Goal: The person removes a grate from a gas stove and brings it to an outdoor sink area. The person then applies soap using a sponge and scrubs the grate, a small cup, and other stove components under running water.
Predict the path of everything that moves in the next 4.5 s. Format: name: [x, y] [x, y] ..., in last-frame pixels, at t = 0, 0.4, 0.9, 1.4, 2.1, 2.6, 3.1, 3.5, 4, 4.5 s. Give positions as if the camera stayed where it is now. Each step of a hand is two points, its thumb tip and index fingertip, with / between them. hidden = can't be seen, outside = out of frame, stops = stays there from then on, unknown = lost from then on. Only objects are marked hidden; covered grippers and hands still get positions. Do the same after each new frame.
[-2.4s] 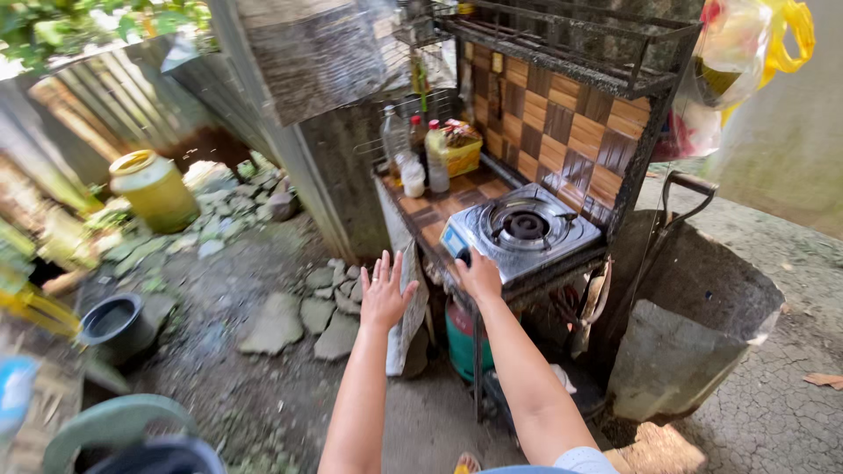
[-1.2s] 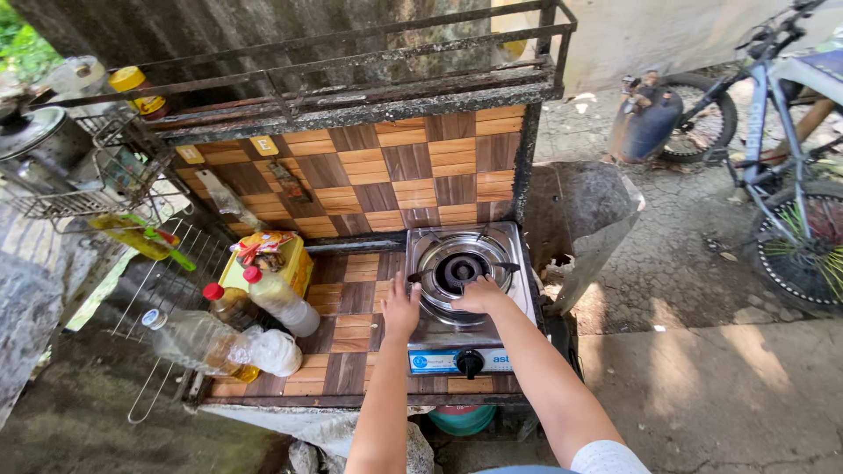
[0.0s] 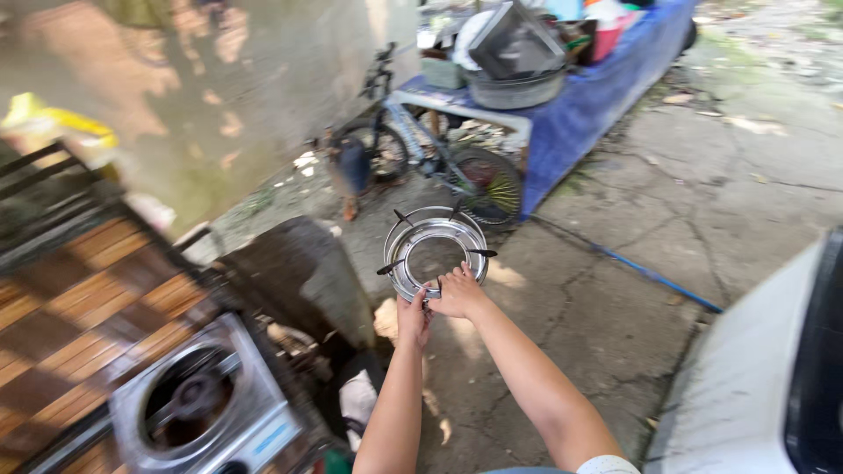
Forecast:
wire stove grate with black prongs: [436, 253] [549, 236] [604, 194] [641, 125] [659, 54] [620, 30] [592, 27] [582, 69] [574, 81] [589, 60]
shiny steel burner drip ring: [436, 259] [547, 242] [601, 199] [637, 130] [656, 59] [620, 34] [593, 29] [583, 71] [576, 83] [591, 61]
left hand: [423, 290]/[415, 282] [516, 273]/[510, 263] [567, 228]/[562, 215] [604, 163]/[599, 154] [623, 101]/[614, 91] [587, 90]/[575, 87] [556, 96]/[541, 99] [550, 147]/[540, 148] [548, 162]/[533, 170] [490, 170]/[492, 180]
right hand: [432, 302]/[446, 280] [525, 285]/[542, 272] [569, 239]/[590, 229] [605, 177]/[623, 173] [624, 115]/[638, 114] [603, 102]/[600, 89] [583, 113]/[575, 92] [579, 116]/[586, 91] [582, 126]/[576, 101] [554, 134]/[552, 138]

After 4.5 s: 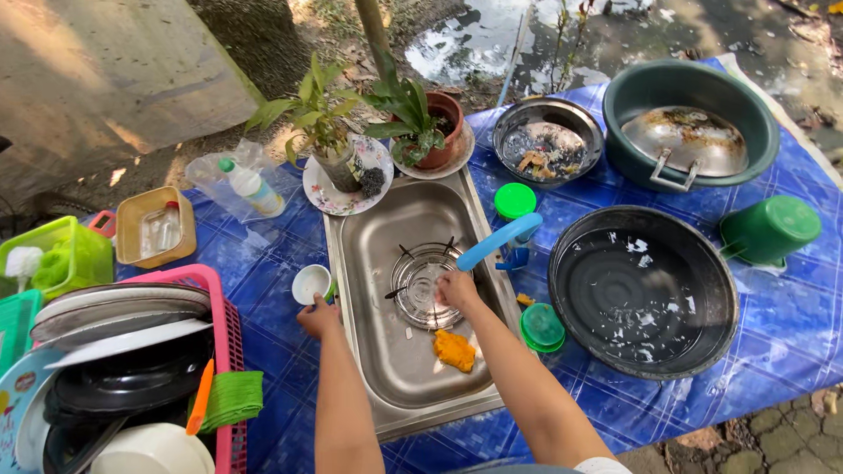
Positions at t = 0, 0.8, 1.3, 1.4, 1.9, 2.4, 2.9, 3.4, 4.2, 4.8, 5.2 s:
wire stove grate with black prongs: [431, 283] [431, 283] [431, 283] [431, 283] [431, 283] [431, 283] [431, 283] [431, 283] [431, 283] [393, 275] [430, 273]
shiny steel burner drip ring: [431, 290] [431, 290] [431, 290] [431, 290] [431, 290] [431, 290] [431, 290] [431, 290] [431, 290] [389, 291] [355, 304]
small white and green cup: [314, 286] [405, 335] [416, 324] [416, 332] [422, 335] [407, 341] [406, 334] [410, 339] [422, 367] [404, 360] [404, 360]
orange sponge: [454, 350] [415, 299] [424, 306] [424, 306] [420, 302] [414, 303] [408, 304] [411, 345] [440, 318] [444, 343] [408, 306]
left hand: [312, 289]/[302, 307] [398, 300]/[394, 289] [404, 294]/[404, 288] [401, 296]/[403, 290] [409, 306]/[408, 296] [388, 301]/[396, 298] [398, 305]/[401, 297] [393, 314]/[399, 306] [402, 334]/[397, 336] [369, 305]/[358, 310] [339, 289]/[324, 289]
right hand: [436, 276]/[433, 279] [421, 313]/[419, 300] [419, 319]/[420, 314] [414, 324]/[415, 321] [412, 300]/[409, 295] [398, 327]/[390, 320] [409, 321]/[410, 309] [399, 322]/[394, 331] [442, 304]/[430, 309] [447, 330]/[435, 332] [408, 290]/[397, 293]

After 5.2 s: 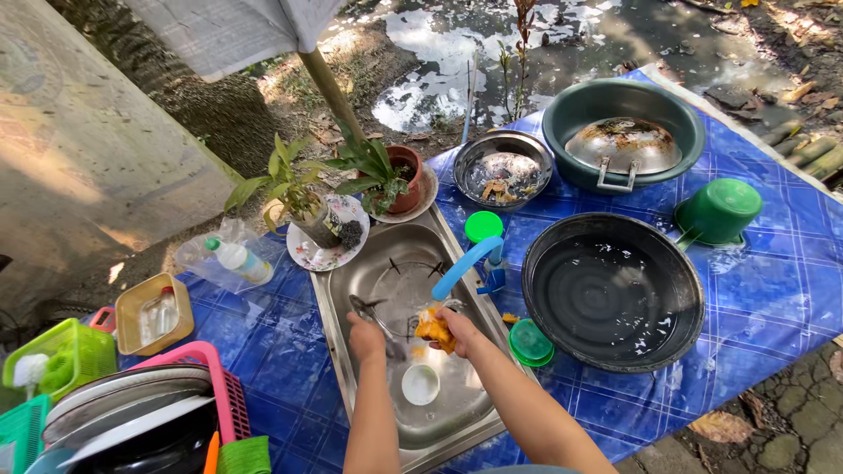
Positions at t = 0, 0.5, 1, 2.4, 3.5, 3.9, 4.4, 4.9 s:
shiny steel burner drip ring: [378, 329] [412, 317] [430, 316] [392, 312] [406, 335] [407, 332] [408, 336] [412, 340]
orange sponge: [435, 329] [383, 290] [414, 270] [384, 351] [363, 314] [385, 296] [411, 288] [404, 280]
left hand: [368, 317]/[353, 318] [373, 307]/[362, 301] [389, 307]/[391, 307] [353, 315]/[352, 318] [371, 330]/[367, 319] [367, 329]/[365, 321] [369, 331]/[366, 330] [376, 324]/[377, 316]
right hand: [435, 313]/[425, 317] [390, 299]/[384, 295] [408, 281]/[411, 277] [389, 359]/[386, 352] [373, 316]/[370, 307] [389, 311]/[385, 303] [417, 291]/[418, 282] [405, 287]/[406, 284]

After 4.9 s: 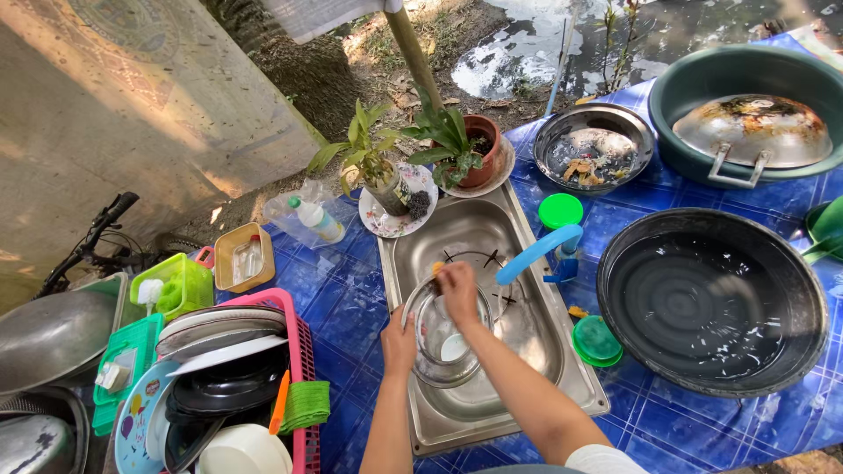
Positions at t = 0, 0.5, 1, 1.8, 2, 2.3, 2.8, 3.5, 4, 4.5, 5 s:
shiny steel burner drip ring: [447, 330] [442, 332] [436, 328] [446, 332] [444, 335] [454, 340] [448, 338] [449, 344] [443, 351] [432, 337] [410, 325]
orange sponge: [439, 269] [408, 289] [446, 292] hidden hidden hidden hidden hidden hidden [455, 309] [436, 371]
left hand: [412, 314]/[413, 305] [406, 320]/[399, 312] [402, 331]/[395, 323] [408, 316]/[404, 313] [409, 323]/[405, 319] [412, 326]/[409, 322] [408, 333]/[407, 326] [414, 328]/[415, 332] [407, 332]/[411, 339] [403, 331]/[405, 337] [373, 328]/[375, 334]
right hand: [439, 276]/[441, 273] [416, 294]/[418, 288] [444, 265]/[445, 265] [414, 292]/[416, 291] [432, 274]/[438, 277] [399, 301]/[405, 303] [397, 300]/[399, 303] [398, 299]/[408, 308] [423, 279]/[430, 287] [468, 281]/[466, 288] [442, 339]/[453, 341]

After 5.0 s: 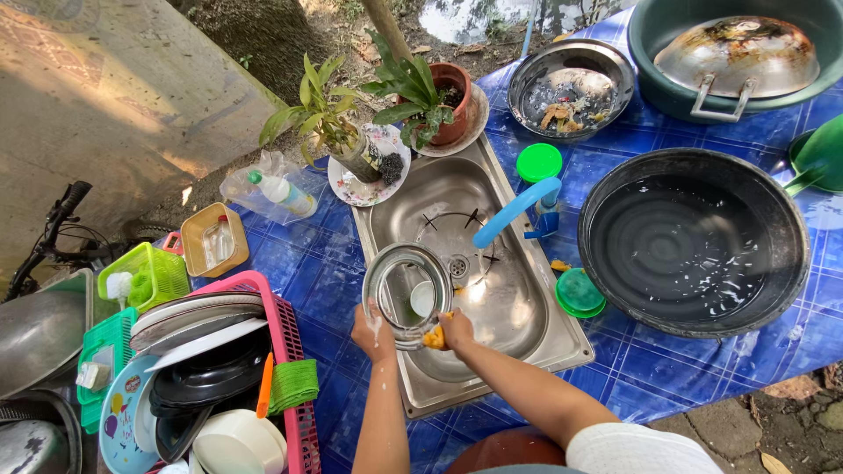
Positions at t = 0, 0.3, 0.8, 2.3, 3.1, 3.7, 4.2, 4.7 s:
shiny steel burner drip ring: [408, 295] [410, 281] [438, 302] [463, 305] [461, 298] [446, 300] [408, 280] [455, 323]
orange sponge: [435, 338] [435, 309] [462, 302] [425, 288] [455, 246] [441, 250] [497, 356] [457, 360]
left hand: [371, 297]/[374, 304] [373, 290]/[380, 289] [393, 288]/[382, 291] [445, 283]/[455, 291] [420, 288]/[435, 292] [408, 286]/[422, 287] [368, 292]/[381, 289] [424, 280]/[434, 284]
right hand: [441, 307]/[451, 309] [438, 289]/[440, 284] [458, 294]/[454, 292] [444, 253]/[447, 250] [460, 224]/[463, 230] [450, 224]/[452, 232] [473, 274]/[477, 280] [425, 280]/[422, 281]

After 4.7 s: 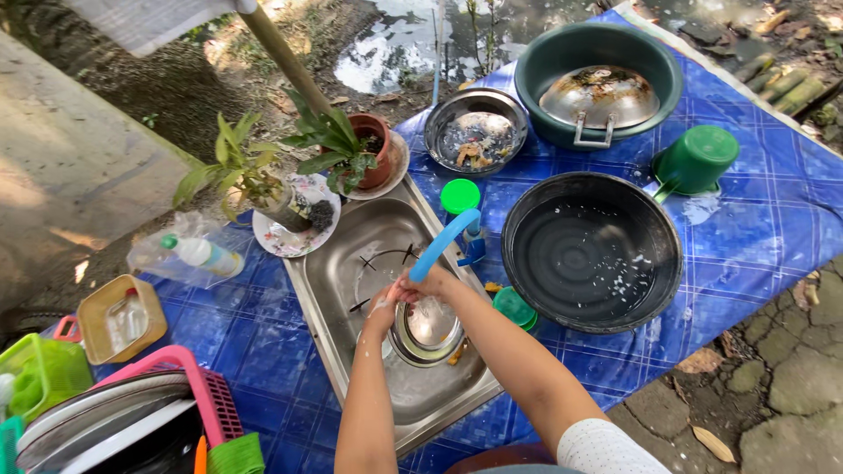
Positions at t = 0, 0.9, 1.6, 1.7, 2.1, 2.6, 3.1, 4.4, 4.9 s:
shiny steel burner drip ring: [427, 325] [433, 331] [467, 299] [470, 285] [444, 263] [442, 278] [448, 299] [462, 265] [492, 279]
left hand: [396, 282]/[405, 286] [406, 278]/[406, 280] [437, 263]/[428, 253] [418, 272]/[422, 272] [397, 279]/[411, 273] [442, 277]/[450, 277] [476, 278]/[465, 258] [433, 283]/[408, 266] [462, 271]/[447, 257]
right hand: [397, 282]/[394, 284] [445, 284]/[436, 293] [511, 277]/[492, 279] [521, 270]/[501, 272] [455, 280]/[471, 257] [453, 275]/[446, 267] [497, 273]/[477, 282] [505, 264]/[489, 268] [530, 258]/[521, 262]

